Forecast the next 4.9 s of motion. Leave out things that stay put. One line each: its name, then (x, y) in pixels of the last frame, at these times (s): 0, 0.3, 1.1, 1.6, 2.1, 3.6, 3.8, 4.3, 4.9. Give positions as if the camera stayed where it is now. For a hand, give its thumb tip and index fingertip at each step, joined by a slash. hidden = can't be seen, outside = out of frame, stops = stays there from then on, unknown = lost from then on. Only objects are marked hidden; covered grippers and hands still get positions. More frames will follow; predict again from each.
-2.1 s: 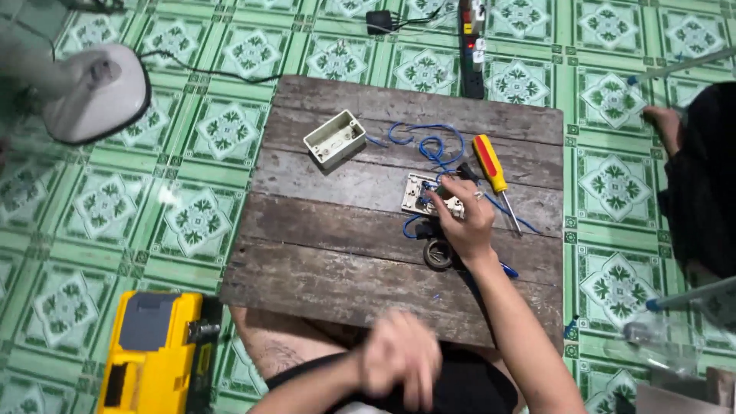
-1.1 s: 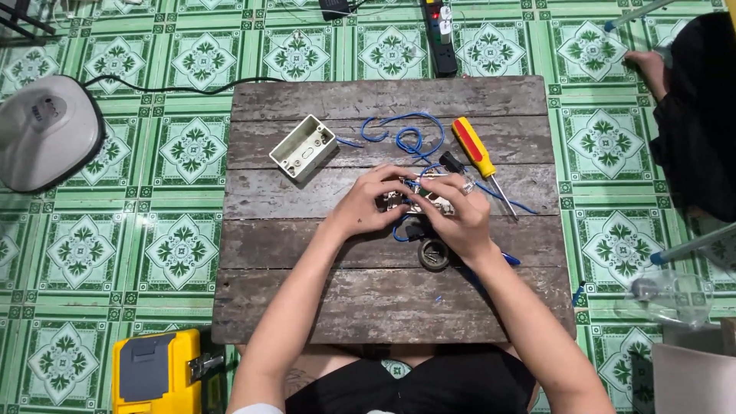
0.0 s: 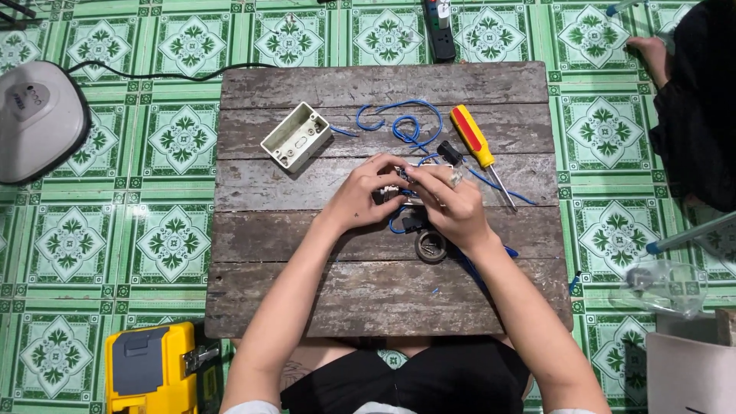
low wooden plank table: (388, 193) (388, 193) (388, 193) (388, 193) (388, 193) (389, 188) (380, 190) (382, 202) (374, 205)
small green screwdriver: (414, 184) hidden hidden hidden (473, 156) (579, 262) (564, 240) (556, 251) (551, 250)
left hand: (406, 196)/(410, 189) (408, 197)/(409, 188) (406, 195)/(406, 187) (409, 194)/(408, 186) (409, 198)/(410, 183) (262, 273)/(235, 279) (260, 281)/(231, 287) (256, 283)/(221, 282) (261, 290)/(217, 282)
right hand: (414, 177)/(407, 173) (411, 181)/(404, 170) (407, 181)/(398, 181) (415, 182)/(412, 163) (460, 160)/(467, 133) (568, 254)/(576, 254) (552, 233)/(559, 230) (549, 252)/(551, 232) (547, 253)/(542, 228)

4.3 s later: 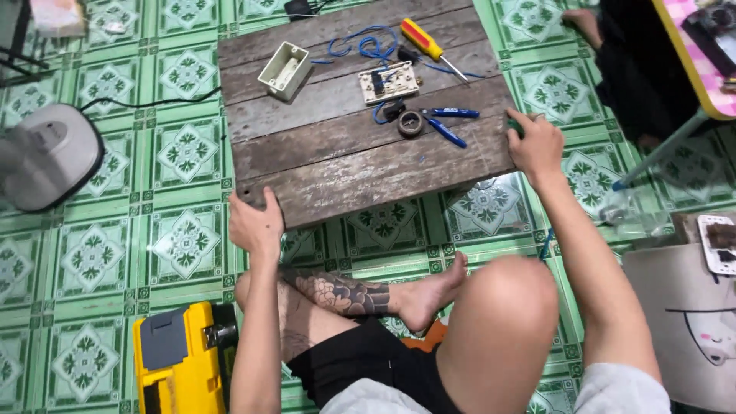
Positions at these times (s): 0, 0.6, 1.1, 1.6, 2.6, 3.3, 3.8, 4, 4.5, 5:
low wooden plank table: (368, 107) (362, 108) (365, 116) (371, 124) (372, 93) stops
small green screwdriver: (515, 127) (513, 132) (516, 145) (519, 162) (414, 70) (409, 62) (406, 62) (405, 63) (399, 71) hidden
left hand: (268, 191)/(239, 193) (274, 191)/(235, 190) (275, 188)/(239, 178) (282, 195)/(246, 181) (397, 98)/(396, 78) (388, 98)/(385, 78) (384, 95)/(384, 79) (385, 94)/(385, 77) (385, 96)/(386, 78) (391, 90)/(391, 82)
right hand: (510, 129)/(507, 110) (509, 133)/(502, 117) (504, 143)/(499, 126) (511, 166)/(508, 144) (408, 77)/(413, 65) (407, 72)/(415, 39) (402, 73)/(410, 42) (400, 73)/(407, 44) (399, 78)/(400, 55) (392, 78)/(389, 62)

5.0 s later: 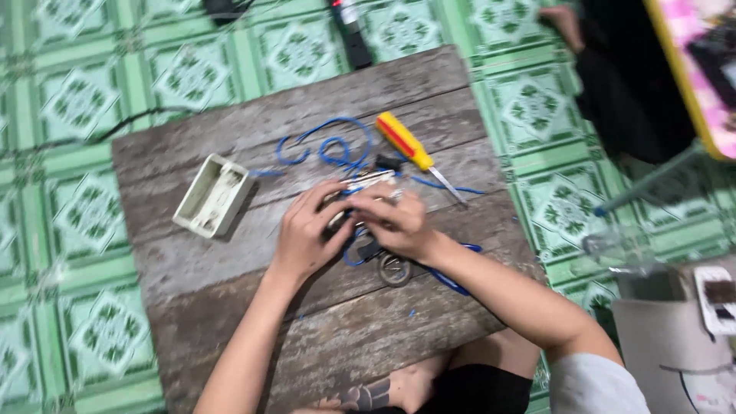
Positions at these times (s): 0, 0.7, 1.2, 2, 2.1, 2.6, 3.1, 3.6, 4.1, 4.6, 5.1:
left hand: (354, 214)/(353, 203) (355, 217)/(353, 203) (355, 217)/(352, 203) (353, 217)/(349, 202) (355, 218)/(351, 203) (350, 221)/(353, 204) (350, 219)/(354, 203) (351, 218)/(355, 202) (355, 214)/(354, 201) (354, 214)/(354, 196) (346, 219)/(338, 189)

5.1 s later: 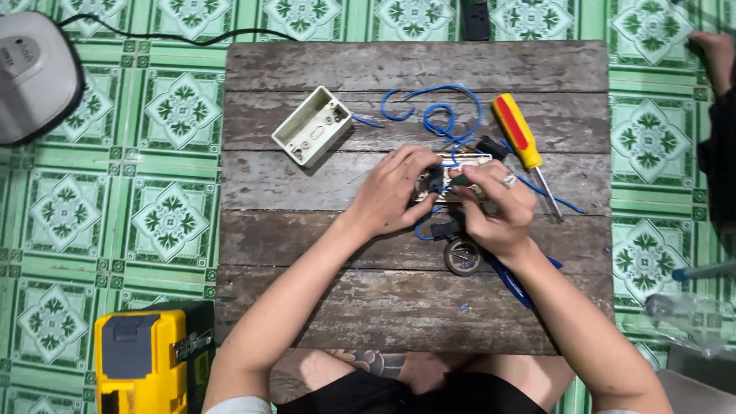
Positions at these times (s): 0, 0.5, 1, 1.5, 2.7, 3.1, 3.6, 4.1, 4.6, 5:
white switch plate with blue wires: (452, 177) (454, 177) (455, 175) (454, 173) (465, 190) (465, 190) (463, 174) (470, 175) (457, 163) (453, 160)
small green screwdriver: (459, 181) (459, 181) (464, 174) (454, 182) (513, 153) (525, 152) (514, 152) (535, 179) (509, 174) (487, 179)
left hand: (432, 192)/(437, 159) (433, 191)/(436, 152) (431, 190)/(438, 150) (434, 187)/(447, 147) outside (443, 210)/(458, 185) (452, 190)/(456, 155) (434, 185)/(451, 153) (424, 171)/(438, 146) (421, 171)/(439, 141)
right hand: (455, 181)/(459, 170) (455, 182)/(460, 171) (459, 177)/(469, 160) (452, 181)/(457, 174) (499, 155)/(533, 124) (511, 157)/(540, 126) (502, 157)/(511, 127) (522, 173)/(557, 171) (498, 171)/(526, 168) (478, 182)/(499, 186)

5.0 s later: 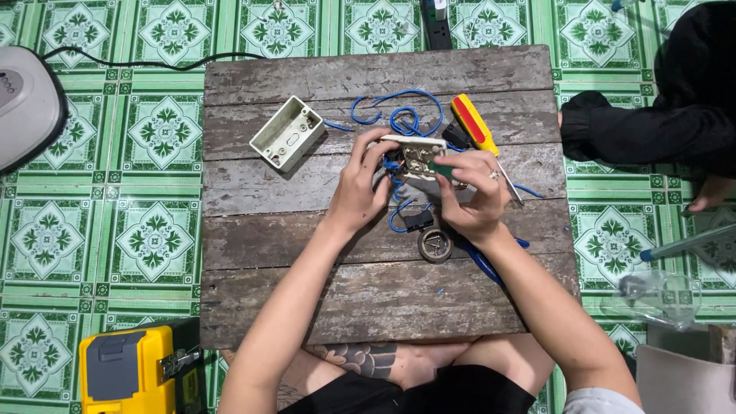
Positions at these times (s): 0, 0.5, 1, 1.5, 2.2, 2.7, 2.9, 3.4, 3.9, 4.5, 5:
white switch plate with blue wires: (412, 158) (412, 156) (410, 146) (397, 158) (397, 159) (396, 158) (395, 157) (394, 162) (395, 161) (396, 153) (410, 175)
small green screwdriver: (440, 169) (451, 167) (458, 159) (443, 165) (441, 170) (440, 169) (437, 168) (437, 170) (438, 171) (491, 146) (477, 144)
left hand: (387, 173)/(398, 143) (385, 170)/(394, 141) (388, 168)/(374, 130) (390, 167)/(378, 144) (389, 167)/(377, 150) (393, 169)/(376, 149) (402, 180)/(378, 147) (396, 165)/(373, 150) (398, 164)/(375, 150) (381, 191)/(379, 127) (396, 192)/(401, 156)
right hand: (434, 173)/(451, 174) (438, 161)/(450, 166) (444, 158)/(460, 162) (429, 164)/(445, 157) (426, 167)/(443, 165) (425, 165)/(436, 162) (424, 167)/(432, 162) (423, 170)/(430, 166) (420, 169)/(429, 167) (474, 136)/(486, 136) (475, 145)/(458, 152)

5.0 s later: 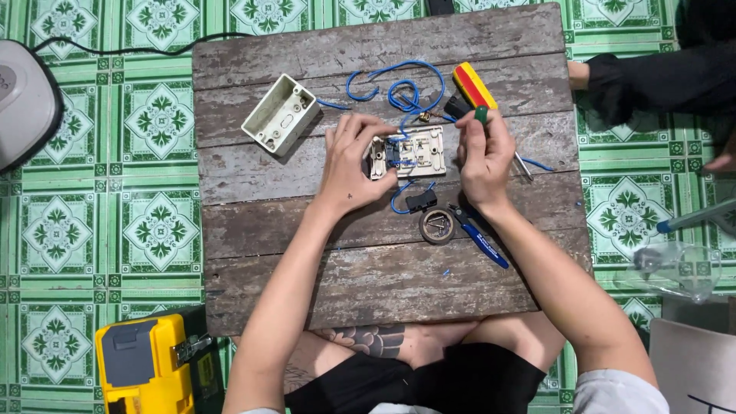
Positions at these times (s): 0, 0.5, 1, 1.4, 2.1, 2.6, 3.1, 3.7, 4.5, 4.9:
small green screwdriver: (481, 117) (482, 109) (468, 115) (460, 131) (445, 159) stops
yellow and red screwdriver: (477, 93) (477, 93) (477, 93) (477, 93) (479, 113) (471, 116) (460, 133) (419, 159) (426, 149) (464, 123)
left hand: (394, 172)/(398, 133) (446, 223)/(434, 216) (427, 211)/(426, 216) (432, 223)/(435, 231) (439, 229)/(443, 233) (405, 372)/(411, 366) (376, 380)/(378, 364) (349, 187)/(383, 200) (424, 206)/(404, 205) (439, 218)/(423, 208)
right hand: (478, 119)/(459, 126) (482, 112)/(459, 113) (461, 119)/(451, 119) (443, 127)/(447, 119) (473, 117)/(488, 104) (471, 123)/(482, 105) (455, 153)/(460, 126) (421, 185)/(419, 150) (430, 173)/(427, 140) (461, 145)/(460, 113)

